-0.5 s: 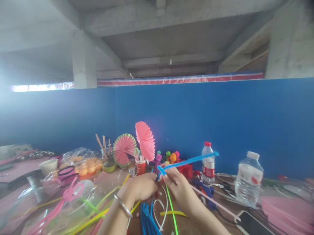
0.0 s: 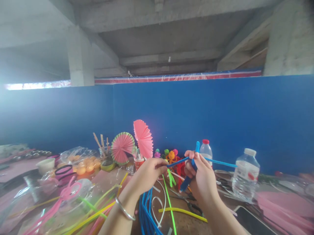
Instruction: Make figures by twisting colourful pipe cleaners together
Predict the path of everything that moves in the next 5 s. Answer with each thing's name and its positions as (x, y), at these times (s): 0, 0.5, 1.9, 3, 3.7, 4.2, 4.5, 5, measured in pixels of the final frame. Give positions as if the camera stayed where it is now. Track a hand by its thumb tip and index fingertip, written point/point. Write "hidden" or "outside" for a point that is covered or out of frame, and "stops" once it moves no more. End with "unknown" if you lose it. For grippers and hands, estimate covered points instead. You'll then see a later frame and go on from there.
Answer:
folded blue pipe cleaner figure: (194, 164) (199, 164) (178, 158) (175, 165) (177, 166) (176, 168) (172, 168) (171, 169)
long blue pipe cleaner: (186, 159) (189, 158) (190, 129) (223, 168) (219, 169) (225, 176) (224, 167) (217, 171)
left hand: (167, 167)/(172, 168) (164, 162)/(167, 165) (166, 157)/(164, 151) (169, 165)/(174, 159) (171, 163)/(174, 161) (173, 163)/(170, 159) (170, 165)/(169, 164) (168, 164)/(168, 161)
right hand: (193, 153)/(192, 157) (201, 152)/(199, 156) (179, 159)/(178, 170) (173, 161)/(174, 161) (175, 159)/(175, 164) (173, 161)/(173, 167) (170, 166)/(168, 172) (170, 163)/(166, 167)

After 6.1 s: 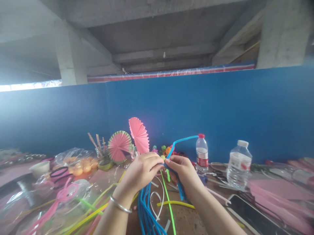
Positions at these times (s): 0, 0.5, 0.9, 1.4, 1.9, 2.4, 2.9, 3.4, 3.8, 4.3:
folded blue pipe cleaner figure: (171, 169) (169, 167) (171, 164) (177, 154) (183, 165) (178, 181) (173, 175) (168, 168) (177, 152) (178, 146)
long blue pipe cleaner: (177, 142) (198, 138) (199, 176) (185, 200) (210, 187) (218, 151) (201, 146) (182, 143) (172, 130) (161, 129)
left hand: (163, 165)/(166, 166) (159, 160)/(164, 162) (160, 160)/(164, 162) (158, 155)/(163, 154) (166, 159)/(168, 164) (159, 169)/(163, 173) (160, 165)/(164, 165) (160, 162)/(163, 160) (163, 158)/(167, 159) (163, 153)/(165, 155)
right hand: (166, 158)/(167, 167) (166, 159)/(166, 162) (166, 162)/(164, 162) (167, 171)/(163, 165) (169, 163)/(169, 164) (168, 163)/(168, 166) (165, 167)/(164, 170) (166, 164)/(165, 166) (172, 161)/(171, 164) (167, 160)/(165, 162)

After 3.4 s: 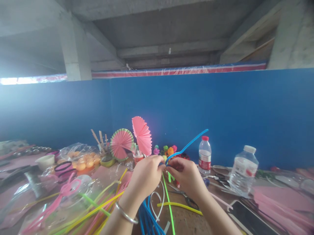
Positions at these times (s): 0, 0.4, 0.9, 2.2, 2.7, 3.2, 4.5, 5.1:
folded blue pipe cleaner figure: (171, 171) (181, 156) (182, 150) (192, 165) (173, 185) (180, 206) (172, 160) (175, 172)
long blue pipe cleaner: (186, 146) (176, 132) (165, 130) (187, 145) (185, 169) (199, 174) (191, 186) (193, 186)
left hand: (163, 165)/(166, 162) (166, 160)/(169, 162) (166, 156)/(168, 158) (170, 170)/(171, 172) (175, 186)/(176, 180) (170, 189)/(171, 192) (172, 162)/(173, 162) (180, 165)/(180, 164)
right hand: (169, 167)/(168, 168) (175, 165)/(174, 167) (170, 163)/(168, 165) (176, 171)/(176, 169) unknown

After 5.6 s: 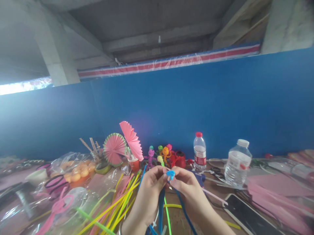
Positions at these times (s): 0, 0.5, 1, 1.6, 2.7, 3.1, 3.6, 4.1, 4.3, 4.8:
folded blue pipe cleaner figure: (165, 185) (166, 189) (164, 184) (168, 186) (168, 185) (171, 180) (170, 182) (168, 186) stops
long blue pipe cleaner: (184, 208) (184, 208) (186, 205) (186, 204) (181, 207) (180, 209) (185, 211) (190, 229) (192, 231) outside
left hand: (170, 175)/(169, 176) (171, 178)/(171, 183) (170, 178)/(170, 173) (172, 180)/(171, 175) (170, 178)/(172, 172) (168, 181)/(171, 180) (167, 185)/(172, 185) (163, 182)/(168, 183) stops
right hand: (170, 179)/(171, 180) (177, 174)/(178, 183) (178, 170)/(176, 176) (176, 172)/(175, 178) (173, 174)/(171, 175) (176, 178)/(172, 179) (175, 182)/(171, 181) (173, 181)/(170, 183) (175, 182)/(172, 188) (174, 181)/(171, 186)

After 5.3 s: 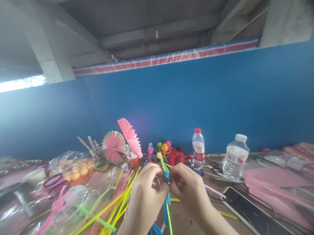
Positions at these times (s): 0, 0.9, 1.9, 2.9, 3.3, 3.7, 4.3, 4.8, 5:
long blue pipe cleaner: (192, 219) (183, 205) (182, 206) (179, 205) (174, 207) (179, 208) (178, 206) (182, 206) (172, 208)
left hand: (158, 181)/(164, 181) (163, 172)/(168, 169) (164, 175)/(168, 176) (165, 173)/(166, 178) (168, 174)/(171, 181) (168, 177)/(167, 184) (167, 175)/(166, 182) (163, 170)/(167, 174) (166, 169)/(168, 175)
right hand: (177, 179)/(173, 182) (172, 173)/(169, 175) (168, 174)/(169, 178) (169, 176)/(170, 178) (173, 178)/(177, 183) (172, 180)/(178, 186) (170, 175)/(176, 183) (170, 167)/(167, 168) (167, 174)/(167, 172)

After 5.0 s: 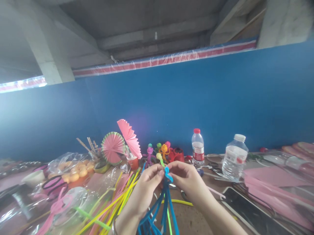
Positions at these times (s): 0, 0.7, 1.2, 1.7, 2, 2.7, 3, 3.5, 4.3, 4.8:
folded blue pipe cleaner figure: (166, 184) (164, 183) (163, 183) (163, 180) (164, 183) (167, 185) (169, 182) (168, 182) (167, 179) (168, 178)
long blue pipe cleaner: (171, 208) (154, 210) (147, 209) (146, 209) (149, 209) (155, 207) (156, 205) (156, 204) (156, 205) (159, 204)
left hand: (165, 170)/(167, 176) (165, 171)/(167, 173) (166, 171)/(166, 174) (166, 174)/(168, 173) (166, 173)/(168, 175) (166, 172)/(172, 175) (164, 170)/(170, 170) (163, 169)/(167, 174) (165, 171)/(167, 173) (168, 176)/(168, 169)
right hand: (166, 174)/(166, 173) (169, 170)/(171, 176) (170, 170)/(175, 178) (167, 175)/(173, 183) (168, 174)/(173, 182) (171, 169)/(173, 183) (172, 166)/(173, 177) (173, 166)/(171, 174) (172, 168)/(173, 175) (171, 167)/(168, 166)

